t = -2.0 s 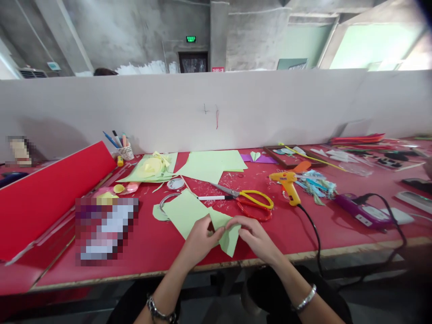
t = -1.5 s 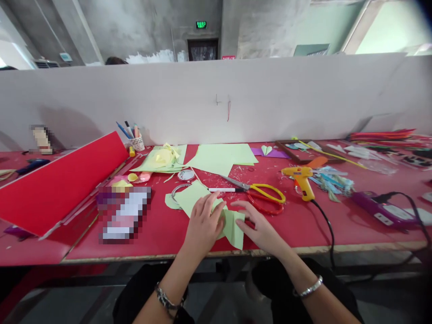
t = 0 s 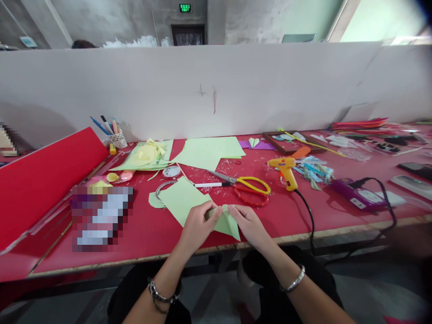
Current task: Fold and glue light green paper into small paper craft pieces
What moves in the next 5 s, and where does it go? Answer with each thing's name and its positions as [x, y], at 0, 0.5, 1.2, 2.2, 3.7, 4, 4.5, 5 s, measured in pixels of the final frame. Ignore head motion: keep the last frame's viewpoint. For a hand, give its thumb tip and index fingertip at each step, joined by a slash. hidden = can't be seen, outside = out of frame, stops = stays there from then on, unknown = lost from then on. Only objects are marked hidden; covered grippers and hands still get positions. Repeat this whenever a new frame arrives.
light green folding paper square: [225, 223] [213, 219] [207, 206] [195, 201] [178, 186] [203, 208] [203, 215] [212, 208]
small light green paper strip: hidden [226, 219] [226, 207] [227, 201] hidden hidden hidden hidden
left hand: [221, 208]/[217, 219] [212, 205]/[210, 215] [220, 208]/[210, 229] [194, 194]/[195, 211] [177, 197]/[176, 212] [197, 207]/[200, 212] [195, 207]/[196, 202] [123, 198]/[104, 186]
right hand: [227, 206]/[231, 221] [226, 208]/[231, 221] [226, 206]/[231, 220] [226, 199]/[221, 201] [186, 153]/[177, 155] [211, 210]/[198, 196] [218, 207]/[214, 211] [221, 200]/[218, 202]

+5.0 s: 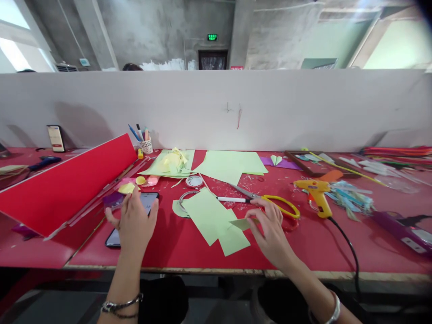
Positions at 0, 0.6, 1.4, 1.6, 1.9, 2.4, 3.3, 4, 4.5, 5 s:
light green folding paper square: [240, 224] [248, 228] [249, 235] [238, 225] [244, 233] [250, 231] [244, 239] [241, 231] [243, 241] [250, 228]
left hand: [154, 201]/[139, 187] [246, 225]/[246, 225] [245, 225]/[242, 246] [227, 216]/[228, 232] [233, 223]/[235, 226] [222, 218]/[222, 226] [246, 231]/[243, 240] [235, 226]/[232, 234] [236, 230]/[238, 235] [219, 219]/[220, 221]
right hand: [250, 217]/[246, 218] [255, 222]/[252, 224] [262, 223]/[260, 227] [268, 215]/[265, 218] [251, 220]/[252, 230] [256, 216]/[263, 229] [251, 230]/[248, 236] [251, 224]/[248, 228] [244, 231]/[244, 239] [258, 219]/[257, 225]

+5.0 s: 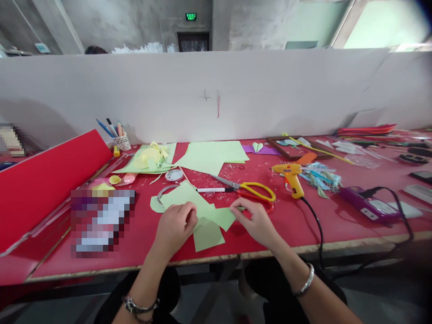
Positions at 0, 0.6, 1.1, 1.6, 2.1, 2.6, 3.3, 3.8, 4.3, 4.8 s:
light green folding paper square: [224, 218] [218, 229] [215, 220] [217, 222] [220, 222] [218, 217] [211, 216] [216, 218] [215, 221] [210, 227]
left hand: [194, 212]/[196, 214] [219, 222]/[216, 236] [205, 217]/[205, 230] [208, 218]/[212, 216] [202, 215]/[204, 221] [204, 214]/[208, 203] [216, 215]/[219, 208] [217, 216]/[217, 215] [210, 210]/[213, 216] [207, 208]/[201, 222]
right hand: [231, 208]/[231, 215] [224, 220]/[223, 226] [243, 206]/[241, 212] [224, 218]/[224, 224] [228, 213]/[230, 223] [232, 204]/[232, 213] [222, 220]/[218, 204] [221, 219]/[214, 219] [222, 217]/[214, 214] [223, 229]/[210, 222]

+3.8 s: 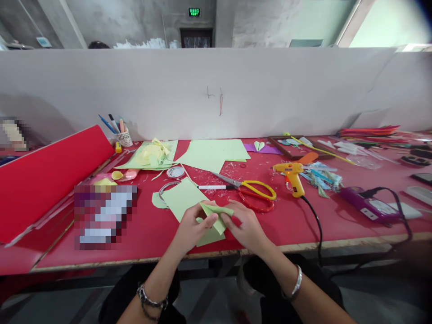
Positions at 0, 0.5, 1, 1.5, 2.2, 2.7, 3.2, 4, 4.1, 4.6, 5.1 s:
light green folding paper square: [217, 214] [216, 217] [211, 222] [215, 216] [218, 210] [221, 207] [222, 210] [219, 214] stops
left hand: [218, 212]/[218, 211] [212, 206]/[214, 212] [208, 204]/[202, 218] [214, 208]/[208, 223] [216, 217]/[220, 212] [217, 216]/[217, 217] [216, 209]/[214, 217] [217, 210]/[215, 217] [217, 211]/[214, 218] [175, 196]/[172, 187] [148, 196]/[126, 180]
right hand: [222, 215]/[215, 215] [223, 213]/[215, 211] [224, 225]/[211, 218] [221, 214]/[224, 223] [224, 218]/[220, 213] [228, 211]/[228, 215] [224, 214]/[225, 200] [225, 210]/[222, 214] stops

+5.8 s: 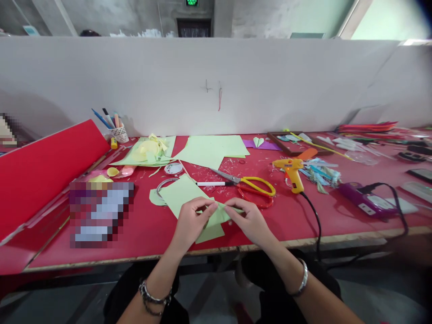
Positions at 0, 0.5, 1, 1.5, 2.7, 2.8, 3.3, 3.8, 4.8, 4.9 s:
light green folding paper square: [218, 214] [218, 214] [218, 209] [221, 211] [226, 214] [226, 213] [228, 209] [224, 203] [210, 197] [211, 198]
left hand: [218, 203]/[219, 209] [217, 203]/[217, 210] [212, 201]/[213, 208] [214, 202]/[215, 210] [219, 204]/[220, 213] [219, 204]/[220, 212] [218, 202]/[218, 213] [212, 200]/[213, 209] [205, 202]/[201, 206] [207, 207]/[202, 210]
right hand: [224, 207]/[223, 212] [224, 207]/[224, 208] [233, 198]/[230, 204] [233, 199]/[232, 216] [225, 205]/[229, 225] [224, 206]/[225, 224] [220, 210]/[220, 230] [217, 215]/[222, 243] [223, 204]/[220, 218] [225, 204]/[224, 217]

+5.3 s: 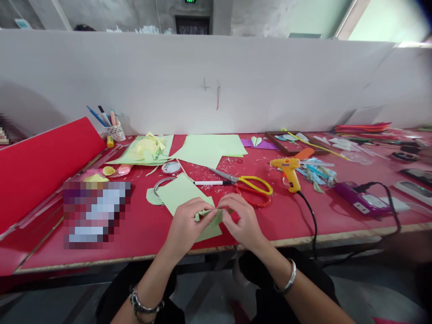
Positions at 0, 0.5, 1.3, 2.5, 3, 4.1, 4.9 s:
light green folding paper square: [211, 214] [216, 223] [220, 212] [216, 217] [205, 210] [228, 209] [220, 211]
left hand: [217, 211]/[218, 217] [217, 209]/[217, 218] [209, 206]/[214, 201] [215, 213]/[210, 221] [200, 206]/[195, 218] [191, 204]/[192, 210] [217, 205]/[209, 221]
right hand: [224, 210]/[219, 213] [228, 214]/[228, 220] [218, 212]/[223, 222] [223, 210]/[217, 210] [237, 202]/[234, 206] [238, 193]/[241, 208] [229, 201]/[230, 215]

